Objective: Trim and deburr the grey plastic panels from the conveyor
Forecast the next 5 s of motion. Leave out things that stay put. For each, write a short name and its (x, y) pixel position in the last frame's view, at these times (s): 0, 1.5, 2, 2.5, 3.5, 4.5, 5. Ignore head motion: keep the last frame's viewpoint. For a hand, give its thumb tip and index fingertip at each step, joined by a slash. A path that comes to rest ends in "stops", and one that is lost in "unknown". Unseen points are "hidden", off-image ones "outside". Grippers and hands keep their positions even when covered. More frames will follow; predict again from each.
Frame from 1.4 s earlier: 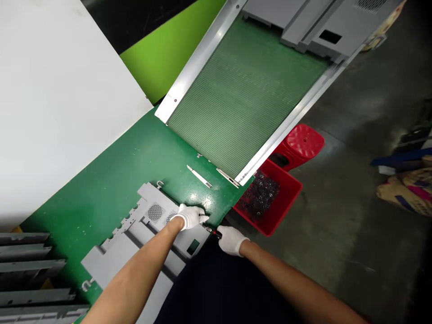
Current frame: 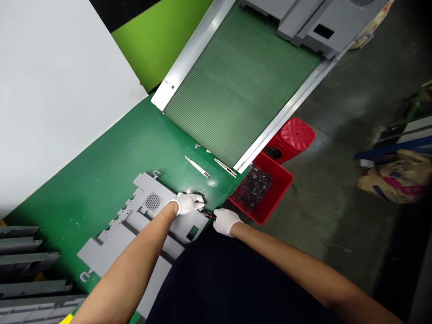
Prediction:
grey plastic panel: (142, 245) (156, 225) (147, 229) (145, 228) (143, 229) hidden hidden
red and black cutting pliers: (209, 215) (215, 205) (166, 182) (163, 182) (162, 181) hidden hidden
left hand: (204, 205)/(201, 208) (160, 166)/(158, 171) (161, 168)/(159, 175) stops
right hand: (215, 222)/(215, 220) (215, 209)/(216, 213) (164, 186)/(177, 192) (157, 184)/(171, 191) (155, 182)/(170, 188) unknown

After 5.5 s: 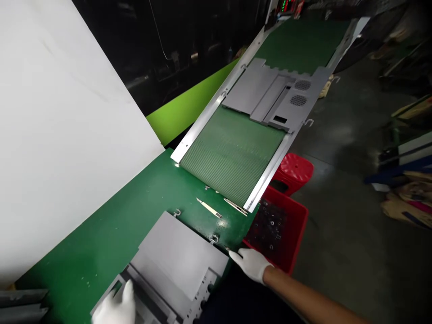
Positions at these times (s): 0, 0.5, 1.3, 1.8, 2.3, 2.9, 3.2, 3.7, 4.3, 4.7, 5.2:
grey plastic panel: (165, 274) (173, 270) (170, 274) (170, 276) (169, 276) (177, 268) (185, 255) (180, 255) (174, 254) stops
red and black cutting pliers: (229, 251) (223, 242) (222, 244) (222, 243) (221, 244) (235, 241) (239, 243) (206, 222) (188, 218) stops
hook-shaped grey plastic sprue: (215, 238) (217, 235) (217, 237) (216, 235) (215, 236) (228, 233) hidden hidden hidden hidden hidden
hook-shaped grey plastic sprue: (177, 212) (180, 209) (181, 210) (181, 210) (181, 211) (184, 209) (188, 206) (186, 208) (182, 208) stops
left hand: (145, 267)/(139, 271) (219, 228)/(209, 241) (219, 230)/(211, 240) (218, 232)/(214, 239) (216, 232)/(212, 239) (232, 227)/(226, 234) (230, 207)/(227, 203) (188, 206)/(183, 214) stops
right hand: (230, 251)/(239, 263) (221, 245)/(230, 251) (220, 248)/(230, 254) (219, 247)/(229, 251) (219, 247)/(228, 253) (233, 243)/(239, 257) (240, 244)/(244, 260) (202, 222)/(209, 234) (184, 219)/(194, 228) stops

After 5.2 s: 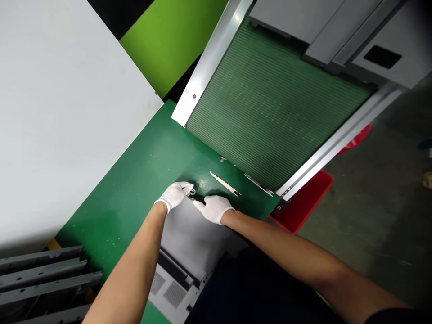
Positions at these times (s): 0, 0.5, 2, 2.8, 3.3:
red and black cutting pliers: (198, 198) (198, 197) (196, 196) (228, 210) (251, 220)
hook-shaped grey plastic sprue: (192, 191) (191, 192) (191, 191) (291, 221) hidden
left hand: (195, 186)/(194, 193) (195, 186)/(193, 193) (194, 184)/(191, 192) (266, 208)/(265, 206) unknown
right hand: (195, 202)/(206, 208) (193, 202)/(208, 205) (192, 199)/(203, 204) (249, 221)/(252, 235) (247, 223)/(254, 223)

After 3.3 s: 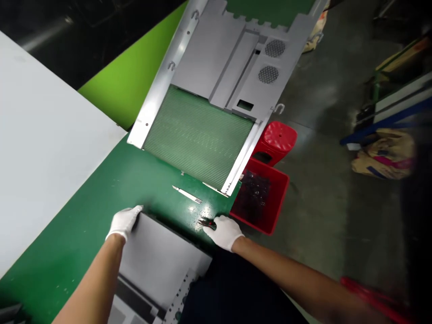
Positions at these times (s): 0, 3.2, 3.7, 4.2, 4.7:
red and black cutting pliers: (208, 223) outside stops
slim deburring knife: (187, 194) hidden hidden hidden outside

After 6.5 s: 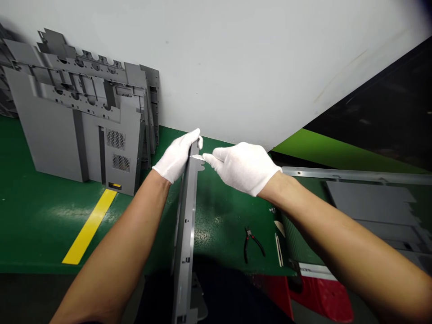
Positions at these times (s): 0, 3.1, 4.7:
grey plastic panel: (186, 234) hidden (256, 239)
slim deburring knife: (201, 157) (272, 298) hidden
right hand: (203, 157)/(221, 167) (288, 305)/outside unknown

